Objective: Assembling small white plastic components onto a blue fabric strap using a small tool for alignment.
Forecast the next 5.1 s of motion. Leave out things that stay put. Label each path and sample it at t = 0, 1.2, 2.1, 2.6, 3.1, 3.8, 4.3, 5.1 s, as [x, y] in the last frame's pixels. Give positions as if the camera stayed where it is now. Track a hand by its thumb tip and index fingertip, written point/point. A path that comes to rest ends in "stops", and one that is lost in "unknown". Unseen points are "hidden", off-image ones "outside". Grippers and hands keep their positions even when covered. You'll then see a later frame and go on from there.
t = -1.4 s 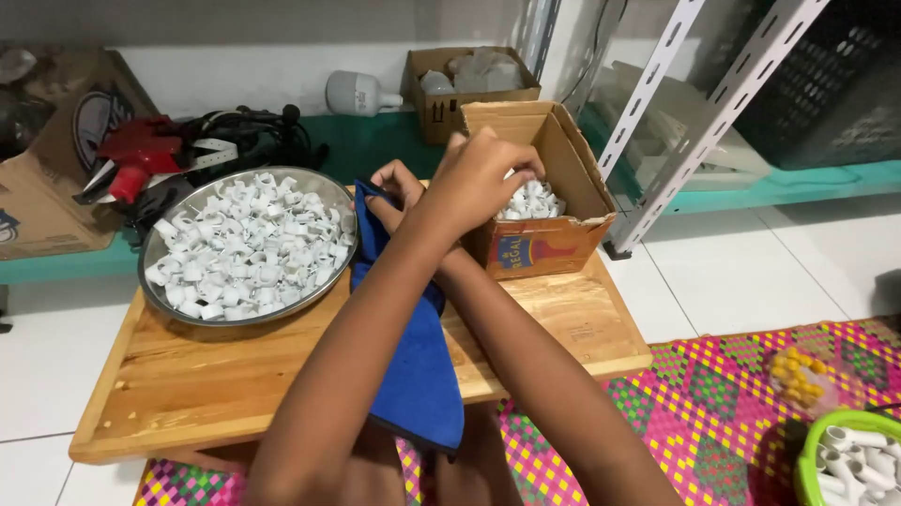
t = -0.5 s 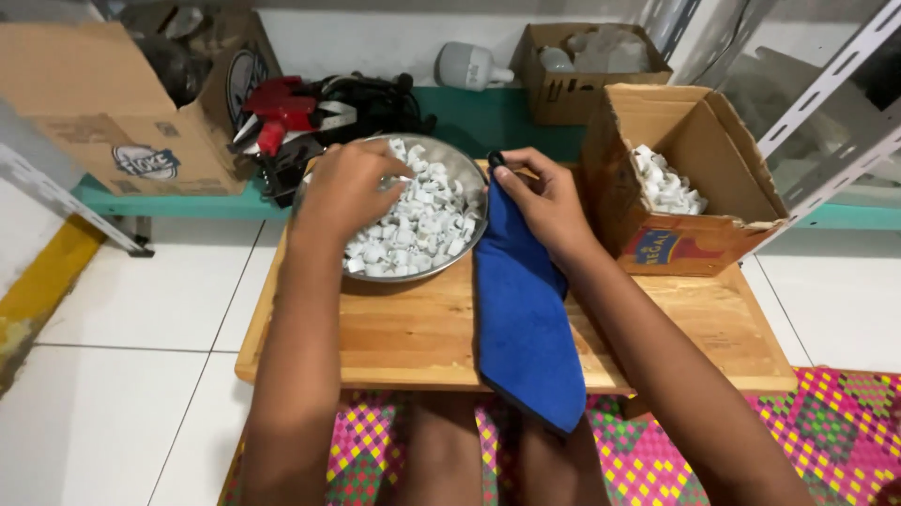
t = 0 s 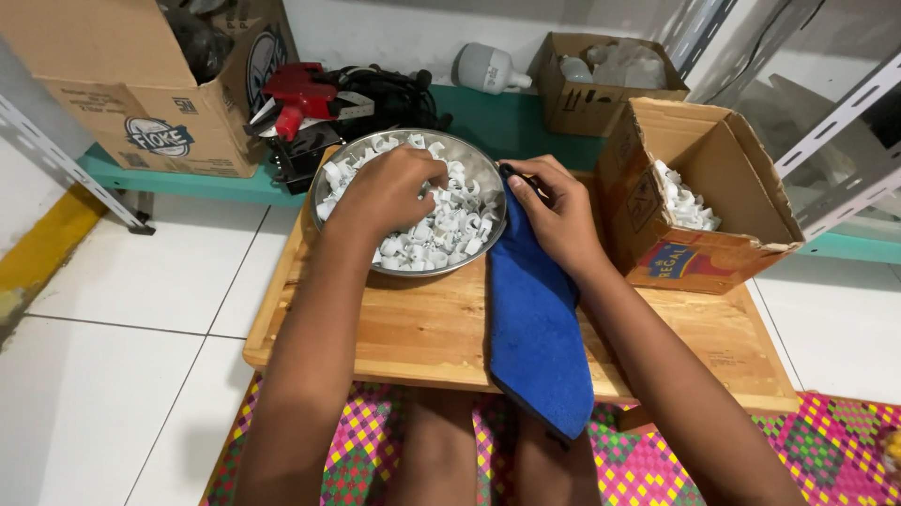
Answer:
left hand: [427, 197]/[434, 190] [510, 191]/[506, 158] [507, 185]/[508, 158] [508, 191]/[520, 156] [507, 193]/[517, 158] [507, 193]/[508, 162] [507, 185]/[505, 155] [510, 199]/[512, 159]
right hand: [515, 179]/[505, 162] [523, 173]/[530, 160] [518, 180]/[513, 170] [529, 175]/[519, 176] stops

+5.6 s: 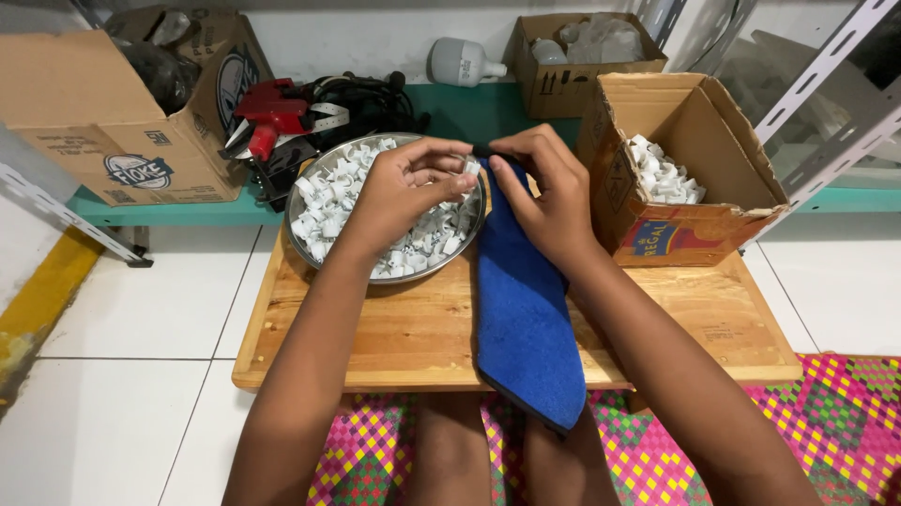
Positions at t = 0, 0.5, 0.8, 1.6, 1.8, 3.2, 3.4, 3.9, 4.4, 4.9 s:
small white plastic clip: [472, 167] [461, 162] [459, 161] [459, 168] [460, 169] [451, 153] [441, 147] [461, 159] [466, 167] [464, 160]
left hand: [471, 184]/[464, 150] [467, 184]/[457, 149] [466, 182]/[456, 148] [467, 184]/[456, 156] [469, 186]/[455, 160] [458, 162]/[459, 138] [447, 150]/[446, 126] [461, 158]/[446, 146] [476, 189]/[462, 165] [470, 181]/[460, 155]
right hand: [494, 157]/[492, 143] [478, 180]/[483, 167] [476, 182]/[483, 172] [476, 176]/[483, 171] [479, 174]/[482, 167] [479, 181]/[478, 177] [478, 177]/[477, 173] [474, 180]/[472, 166] [481, 171]/[481, 162] [478, 172]/[483, 171]

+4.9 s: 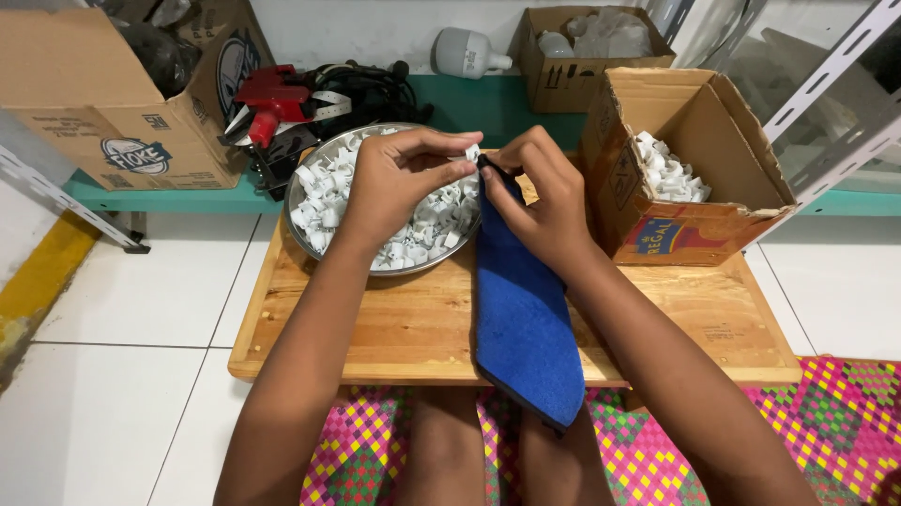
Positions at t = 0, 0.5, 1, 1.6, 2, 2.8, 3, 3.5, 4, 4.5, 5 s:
left hand: [477, 174]/[468, 146] [484, 172]/[478, 140] [478, 170]/[474, 142] [472, 159]/[464, 130] [480, 169]/[470, 143] [481, 174]/[476, 149] [475, 162]/[476, 142] [480, 176]/[484, 149] [466, 164]/[482, 146] [466, 169]/[483, 149] [473, 169]/[491, 153]
right hand: [486, 165]/[491, 163] [491, 160]/[492, 156] [489, 167]/[490, 162] [482, 172]/[483, 168] [491, 162]/[494, 157] [499, 154]/[498, 148] [505, 150]/[507, 142] [491, 160]/[490, 151] [481, 170]/[479, 161] [490, 159]/[491, 150] [498, 152]/[498, 146]

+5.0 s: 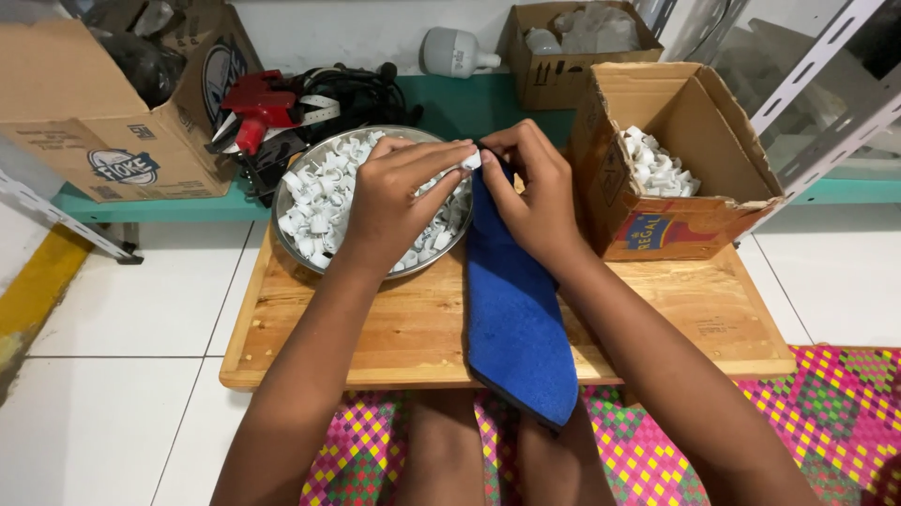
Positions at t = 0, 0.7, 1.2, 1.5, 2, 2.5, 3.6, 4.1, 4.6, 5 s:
blue cloth with black trim: [514, 301] [526, 306] [526, 296] [511, 302] [509, 307] [510, 308] [503, 317] stops
left hand: [458, 171]/[476, 155] [733, 135]/[723, 96] [396, 164]/[391, 164] [358, 186]/[357, 189] [360, 206]/[355, 195] [354, 210]/[356, 202] [436, 203]/[434, 173] [433, 194]/[430, 177] [431, 191]/[426, 177] [427, 190]/[424, 176]
right hand: [483, 154]/[483, 147] [510, 140]/[514, 137] [503, 150]/[502, 145] [481, 166]/[476, 143] [476, 176]/[470, 162] [476, 179]/[465, 169] [442, 202]/[437, 195] [448, 198]/[448, 191] [456, 190]/[451, 188] [457, 193]/[448, 194]

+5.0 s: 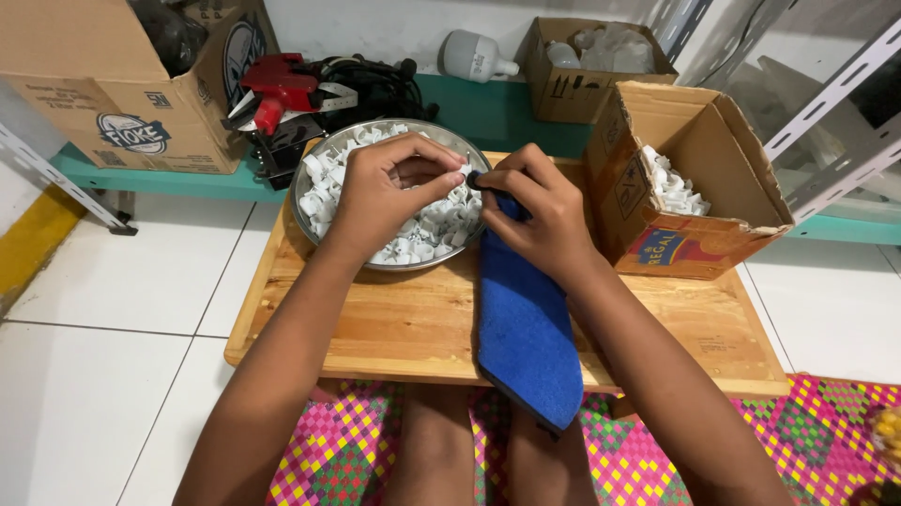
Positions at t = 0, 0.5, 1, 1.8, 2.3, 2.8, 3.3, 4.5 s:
small white plastic clip: [465, 171] [467, 179] [461, 178] [460, 187] [460, 188] [458, 189] hidden [445, 172]
left hand: [458, 180]/[456, 167] [464, 185]/[463, 173] [453, 177]/[461, 161] [454, 182]/[462, 172] [453, 184]/[463, 173] [451, 185]/[463, 176] [433, 201]/[440, 192] [443, 177]/[433, 171]
right hand: [487, 186]/[480, 186] [486, 186]/[477, 188] [488, 185]/[480, 182] [481, 195]/[472, 198] [476, 204]/[470, 205] [484, 194]/[475, 195] [488, 191]/[480, 188] [466, 200]/[458, 188]

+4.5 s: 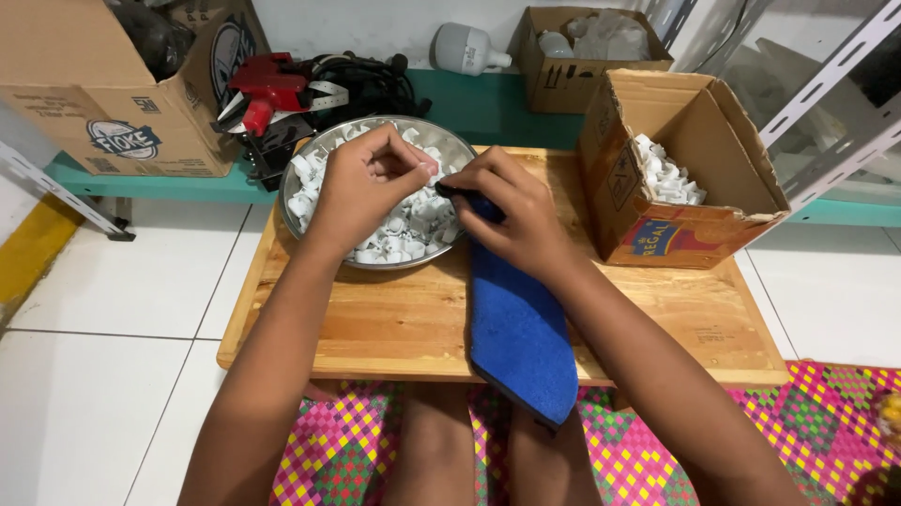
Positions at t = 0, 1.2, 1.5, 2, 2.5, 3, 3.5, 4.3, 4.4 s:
small white plastic clip: [432, 169] [451, 182] stops
left hand: [431, 174]/[420, 168] [448, 196]/[451, 159] [452, 199]/[453, 160] [450, 201]/[451, 162] [450, 200]/[448, 167] [449, 193]/[447, 163] [452, 198]/[451, 158] [451, 199]/[453, 168] [450, 199]/[452, 172]
right hand: [454, 197]/[445, 185] [463, 188]/[459, 178] [468, 190]/[462, 178] [464, 193]/[462, 180] [471, 179]/[465, 177] [466, 189]/[459, 182] [466, 191]/[460, 181] [462, 193]/[465, 193] [463, 193]/[466, 194]

